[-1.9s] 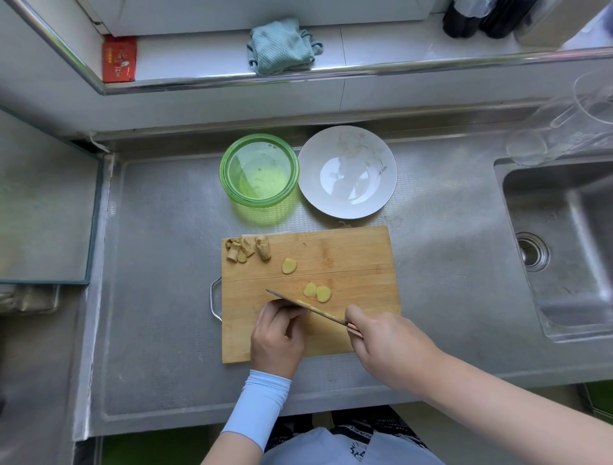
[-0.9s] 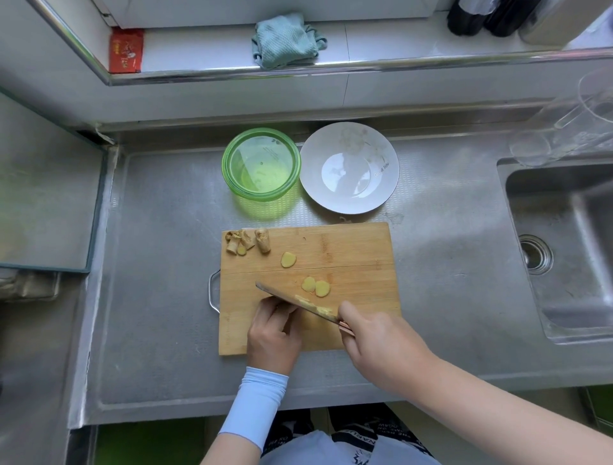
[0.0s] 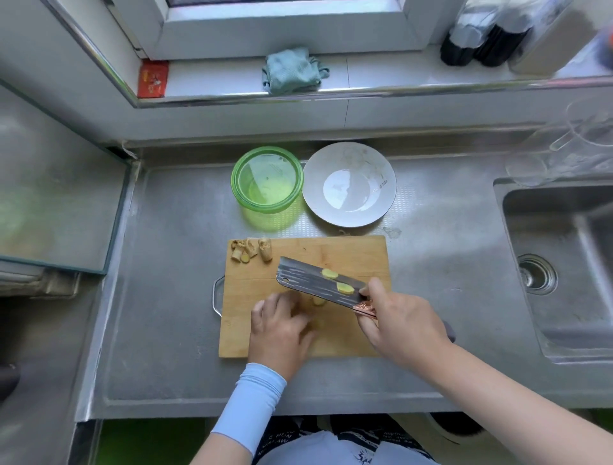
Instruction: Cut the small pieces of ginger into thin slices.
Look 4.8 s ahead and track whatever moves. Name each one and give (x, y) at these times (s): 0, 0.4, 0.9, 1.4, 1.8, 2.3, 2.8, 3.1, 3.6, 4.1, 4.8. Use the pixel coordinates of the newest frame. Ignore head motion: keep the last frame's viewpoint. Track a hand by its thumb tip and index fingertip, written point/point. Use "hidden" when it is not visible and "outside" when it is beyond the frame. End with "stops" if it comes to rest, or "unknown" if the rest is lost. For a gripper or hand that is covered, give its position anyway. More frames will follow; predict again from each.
steel cleaver: (330, 287) (348, 271) (330, 300) (323, 297) (352, 290) (351, 327) (330, 302) (303, 295) (285, 307) (284, 313) (288, 311)
ginger piece: hidden hidden hidden hidden (295, 313) (271, 315) (281, 312) (283, 309) hidden hidden hidden
round ginger slice: (319, 294) (319, 294) (319, 294) (319, 294) (319, 294) (324, 279) (328, 265) stops
left hand: (316, 338)/(313, 323) (303, 294)/(299, 290) (334, 276)/(325, 262) (304, 264)/(303, 256) (275, 262)/(279, 260) (272, 319)/(272, 311) (279, 317)/(278, 310) stops
right hand: (358, 307)/(364, 292) (381, 303)/(389, 284) (356, 320)/(364, 305) (353, 314)/(361, 301) (379, 310)/(387, 316) (379, 335)/(391, 346) (355, 311)/(370, 326) (325, 315)/(327, 305) (313, 324)/(301, 298) (313, 337)/(299, 311) (319, 327)/(305, 307)

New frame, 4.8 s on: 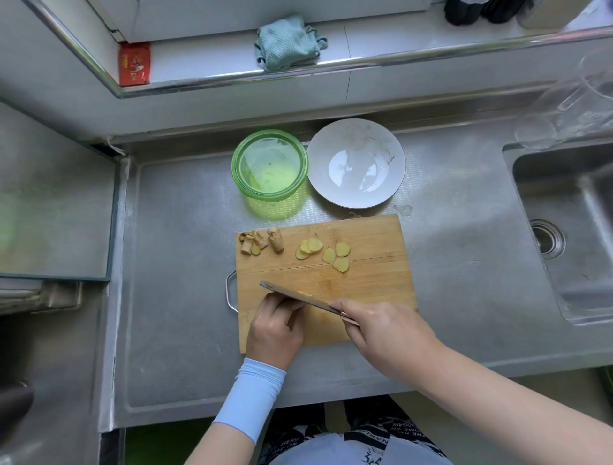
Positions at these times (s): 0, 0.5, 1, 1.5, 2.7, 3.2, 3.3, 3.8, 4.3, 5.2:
steel cleaver: (310, 301) (309, 299) (308, 296) (304, 295) (314, 302) (313, 302) (313, 301) (311, 298) (309, 297) (311, 277)
right hand: (344, 314)/(327, 295) (344, 312)/(328, 300) (343, 311)/(339, 308) (337, 308)/(337, 305) (354, 317)/(355, 317) (352, 318)/(352, 317) (351, 317)/(352, 316) (346, 313)/(349, 314) (347, 310)/(349, 310) (344, 294)/(349, 292)

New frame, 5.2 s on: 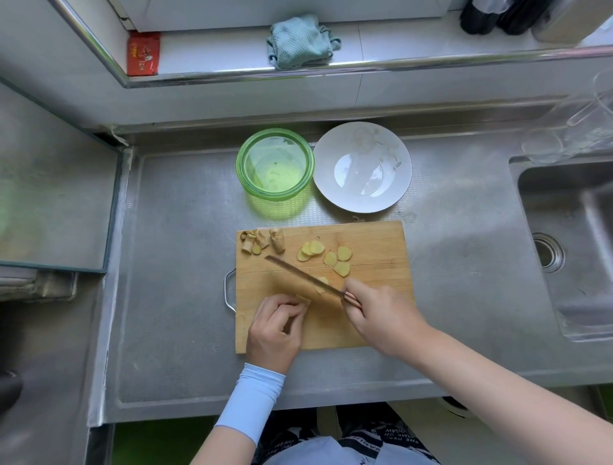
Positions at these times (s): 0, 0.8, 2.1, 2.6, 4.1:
steel cleaver: (312, 280) (319, 312) (310, 304) (297, 295) (315, 308)
right hand: (345, 299)/(350, 298) (359, 332)/(362, 326) (347, 321)/(357, 321) (333, 315)/(337, 309) (356, 326)/(367, 325)

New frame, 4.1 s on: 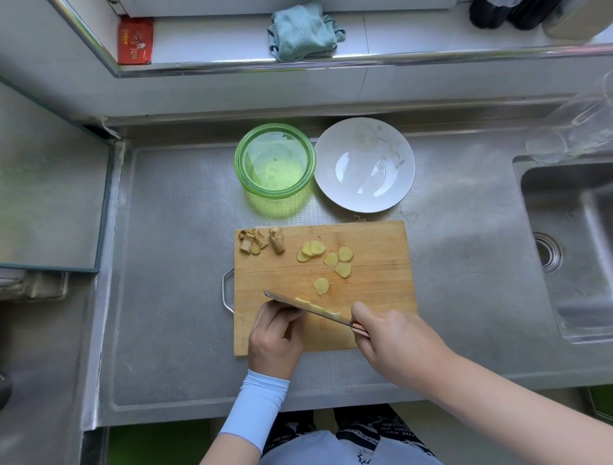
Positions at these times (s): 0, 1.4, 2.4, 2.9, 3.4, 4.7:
steel cleaver: (316, 311) (298, 296) (316, 316) (318, 314) (312, 310) (311, 308)
right hand: (358, 330)/(369, 329) (334, 313)/(342, 309) (358, 336)/(369, 333) (359, 335)/(369, 332) (352, 328)/(361, 327) (347, 326)/(359, 324)

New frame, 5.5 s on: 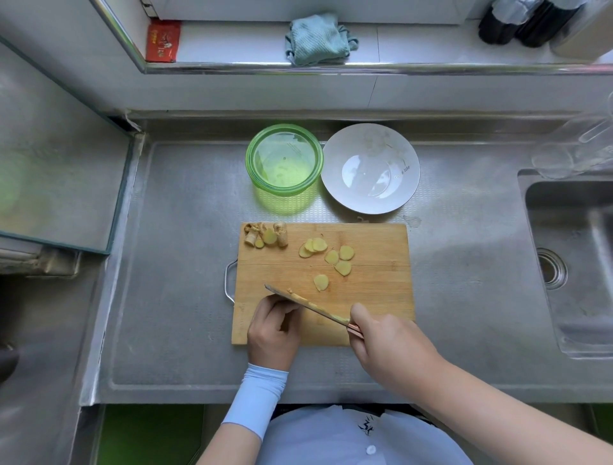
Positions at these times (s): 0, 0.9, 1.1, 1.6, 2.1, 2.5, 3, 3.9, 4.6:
steel cleaver: (314, 308) (296, 297) (298, 291) (327, 291) (343, 308) (350, 310) (345, 313) (370, 317) (335, 258)
left hand: (292, 304)/(293, 307) (291, 306)/(295, 307) (295, 303)/(297, 304) (252, 251)/(261, 245) (341, 262)/(339, 250) (368, 270)/(362, 254) (359, 261)/(355, 249) (310, 301)/(302, 292) (269, 239)/(267, 236)
right hand: (351, 330)/(363, 328) (329, 316)/(335, 312) (331, 308)/(339, 308) (367, 311)/(374, 297) (387, 333)/(392, 313) (392, 316)/(390, 297) (391, 314)/(388, 297) (400, 329)/(406, 337) (356, 280)/(362, 291)

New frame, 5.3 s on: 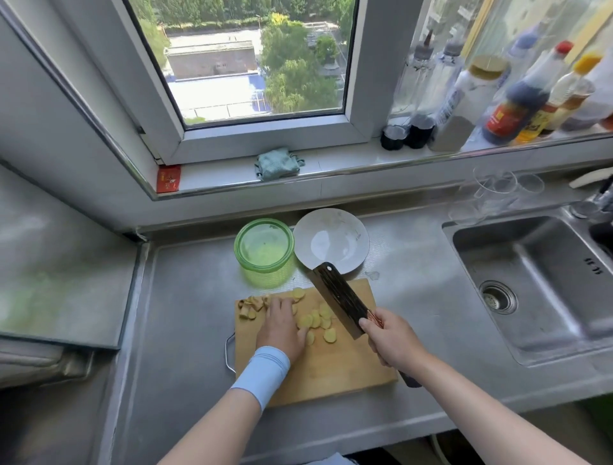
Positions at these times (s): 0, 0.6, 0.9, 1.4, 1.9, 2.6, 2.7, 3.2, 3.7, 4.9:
steel cleaver: (345, 301) (354, 299) (353, 301) (359, 304) (340, 332) (304, 353) (302, 353) (307, 334) (305, 335) (302, 334)
left hand: (304, 321)/(293, 301) (304, 317)/(310, 292) (307, 330)/(299, 313) (297, 313)/(312, 300) (293, 370)/(290, 359) (288, 376)/(290, 369) (288, 368)/(289, 364) (291, 353)/(290, 353) (292, 372)/(293, 362) (295, 389)/(292, 354)
right hand: (363, 321)/(367, 331) (374, 317)/(381, 328) (373, 318)/(380, 330) (380, 321)/(390, 332) (359, 347)/(361, 359) (325, 366)/(337, 369) (324, 366)/(335, 370) (329, 350)/(343, 356) stops

